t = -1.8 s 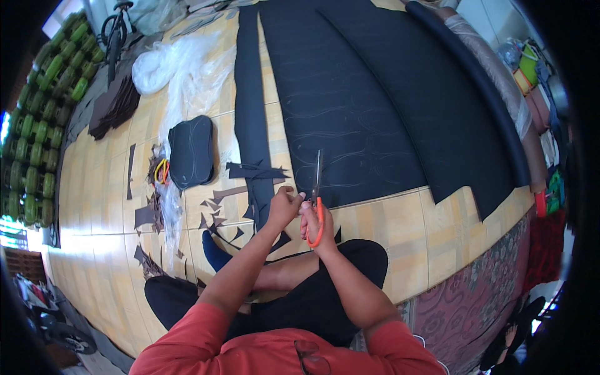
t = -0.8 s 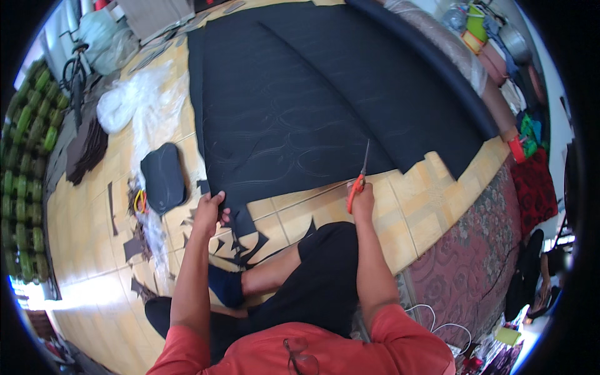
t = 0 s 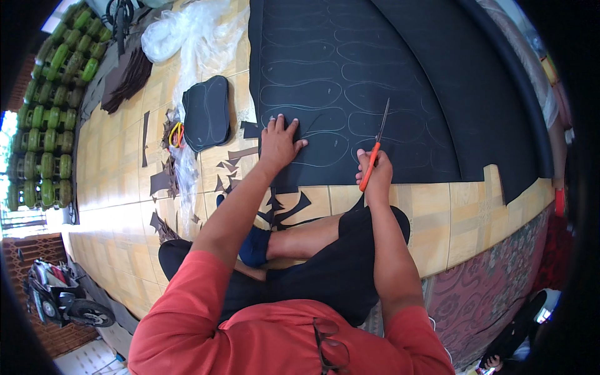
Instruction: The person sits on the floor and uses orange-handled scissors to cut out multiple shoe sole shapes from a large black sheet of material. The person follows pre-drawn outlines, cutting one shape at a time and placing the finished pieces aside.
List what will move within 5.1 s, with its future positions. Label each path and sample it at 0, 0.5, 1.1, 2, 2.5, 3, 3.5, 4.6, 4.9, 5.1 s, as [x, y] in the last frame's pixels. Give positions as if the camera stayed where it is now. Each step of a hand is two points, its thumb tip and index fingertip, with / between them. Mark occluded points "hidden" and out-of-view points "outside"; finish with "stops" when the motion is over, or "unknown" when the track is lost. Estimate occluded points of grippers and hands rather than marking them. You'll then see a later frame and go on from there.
orange-handled scissors: [377, 146] [375, 145] [386, 152] [309, 217] [308, 205] [311, 201] [315, 194] [320, 181] [321, 179] [320, 174]
large black sheet with sole outlines: [361, 89] [376, 93] [376, 93] [353, 131] [344, 127] [342, 133] [341, 132] [330, 127] stops
left hand: [298, 137]/[294, 118] [236, 186]/[234, 181] [321, 174]/[332, 179] [284, 166]/[290, 174] [291, 167]/[293, 175] [289, 176]/[289, 189] [288, 178]/[286, 192] [286, 191]/[288, 202] [286, 198]/[288, 209] [285, 197]/[287, 208]
right hand: [360, 150]/[365, 158] [361, 149]/[367, 161] [380, 148]/[369, 162] [310, 213]/[294, 230] [304, 202]/[291, 221] [307, 198]/[296, 220] [312, 188]/[301, 210] [316, 175]/[311, 198] [316, 174]/[313, 197] [316, 169]/[313, 193]

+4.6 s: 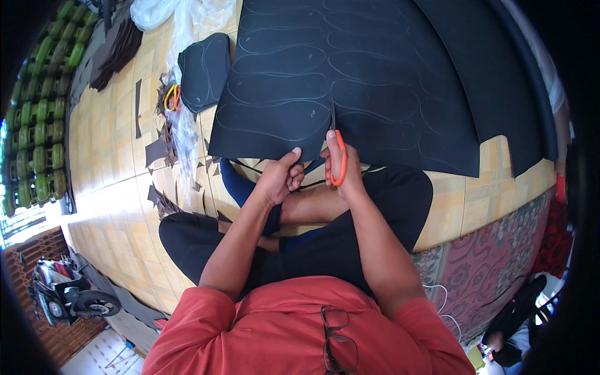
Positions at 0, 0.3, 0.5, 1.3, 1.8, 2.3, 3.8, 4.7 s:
orange-handled scissors: [337, 137] [337, 135] [336, 130] [337, 110] [334, 97] [334, 98] [333, 86] [334, 58]
large black sheet with sole outlines: [352, 75] [352, 79] [352, 76] [348, 65] [351, 62] [349, 58] [353, 60] [356, 57]
left hand: [298, 148]/[301, 161] [299, 156]/[301, 168] [299, 156]/[301, 168] [298, 162]/[298, 166] [299, 163]/[301, 170] [314, 151]/[312, 143] [298, 156]/[293, 151] [280, 151]/[274, 148]
right hand: [332, 130]/[325, 157] [332, 129]/[328, 155] [333, 124]/[328, 151] [333, 104]/[332, 133] [329, 91]/[327, 119] [328, 93]/[328, 117] [326, 84]/[328, 107] [328, 51]/[326, 79]

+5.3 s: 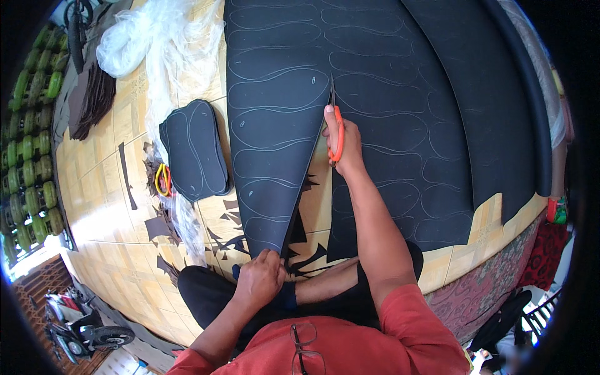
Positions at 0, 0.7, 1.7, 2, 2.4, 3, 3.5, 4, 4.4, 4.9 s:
orange-handled scissors: [336, 112] [335, 85] [336, 77] [332, 62] [330, 46] [325, 14] outside outside outside outside
large black sheet with sole outlines: [358, 103] [387, 51] stops
left hand: [282, 265]/[275, 262] [296, 220]/[296, 210] [281, 55]/[261, 40] [282, 57]/[261, 43] unknown
right hand: [328, 106]/[328, 133] [331, 80]/[329, 107] [327, 75]/[333, 92] [325, 61]/[330, 77] [323, 44]/[326, 60] [318, 11]/[324, 28] outside/[323, 16] outside/[321, 0] outside outside

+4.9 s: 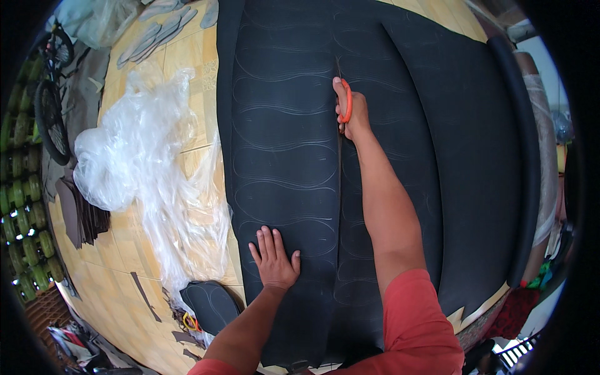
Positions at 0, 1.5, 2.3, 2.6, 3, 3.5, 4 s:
orange-handled scissors: [343, 86] [344, 78] [339, 68] [337, 54] [338, 30] [337, 17] outside
right hand: [336, 79]/[340, 107] [342, 71]/[340, 94] [332, 66]/[337, 88] [330, 52]/[335, 73] [331, 26]/[335, 47] [329, 11]/[333, 28] outside/[332, 11]

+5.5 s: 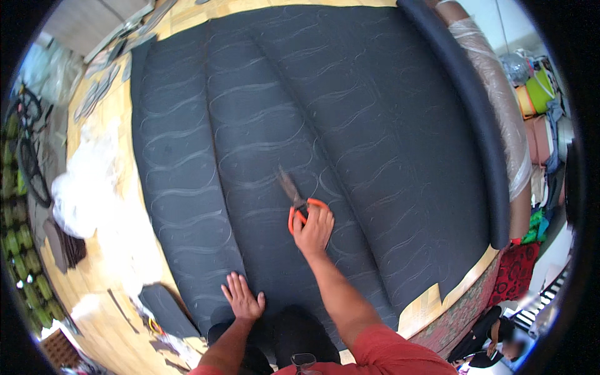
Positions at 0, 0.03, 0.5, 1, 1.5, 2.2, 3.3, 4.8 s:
orange-handled scissors: [299, 202] [300, 203] [301, 201] [391, 291] [397, 293] [395, 299] [373, 308] [327, 352]
large black sheet with sole outlines: [295, 145] [295, 145] [295, 145] [295, 145] [295, 145] [330, 289] [308, 351] [282, 306]
left hand: [262, 293]/[240, 276] [262, 293]/[239, 276] [259, 287]/[238, 271] [254, 285]/[237, 270] [308, 340]/[300, 333] [285, 344]/[279, 337] outside [283, 347]/[286, 338]
right hand: [299, 212]/[311, 202] [298, 212]/[311, 202] [301, 213]/[312, 202] [390, 294]/[398, 291] [398, 294]/[406, 292] [395, 302]/[403, 300] [364, 313]/[373, 308] [326, 356]/[325, 356]

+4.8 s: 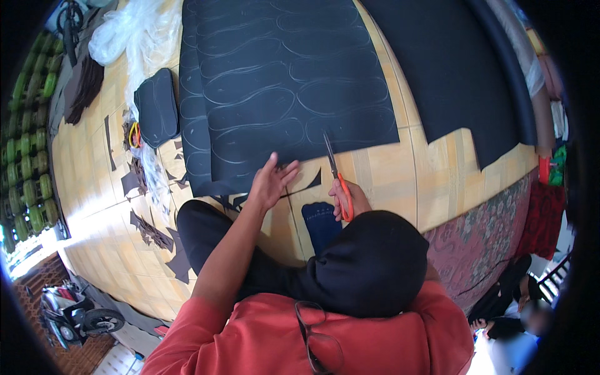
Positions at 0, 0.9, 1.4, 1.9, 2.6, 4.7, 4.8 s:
orange-handled scissors: [337, 178] [323, 175] [326, 170] [323, 167] [317, 175] [309, 186] [309, 184]
large black sheet with sole outlines: [286, 70] [297, 74] [300, 73] [297, 76] [290, 89] [280, 119] [280, 120]
left hand: [275, 154]/[283, 154] [303, 148]/[310, 156] [305, 151]/[309, 159] [301, 158]/[303, 165] [292, 184]/[295, 189] [280, 200]/[285, 213] [280, 200]/[285, 213]
right hand: [335, 179]/[332, 194] [320, 176]/[314, 191] [323, 169]/[317, 190] [321, 167]/[316, 188] [315, 174]/[313, 194] [304, 184]/[302, 200] [304, 184]/[302, 200]

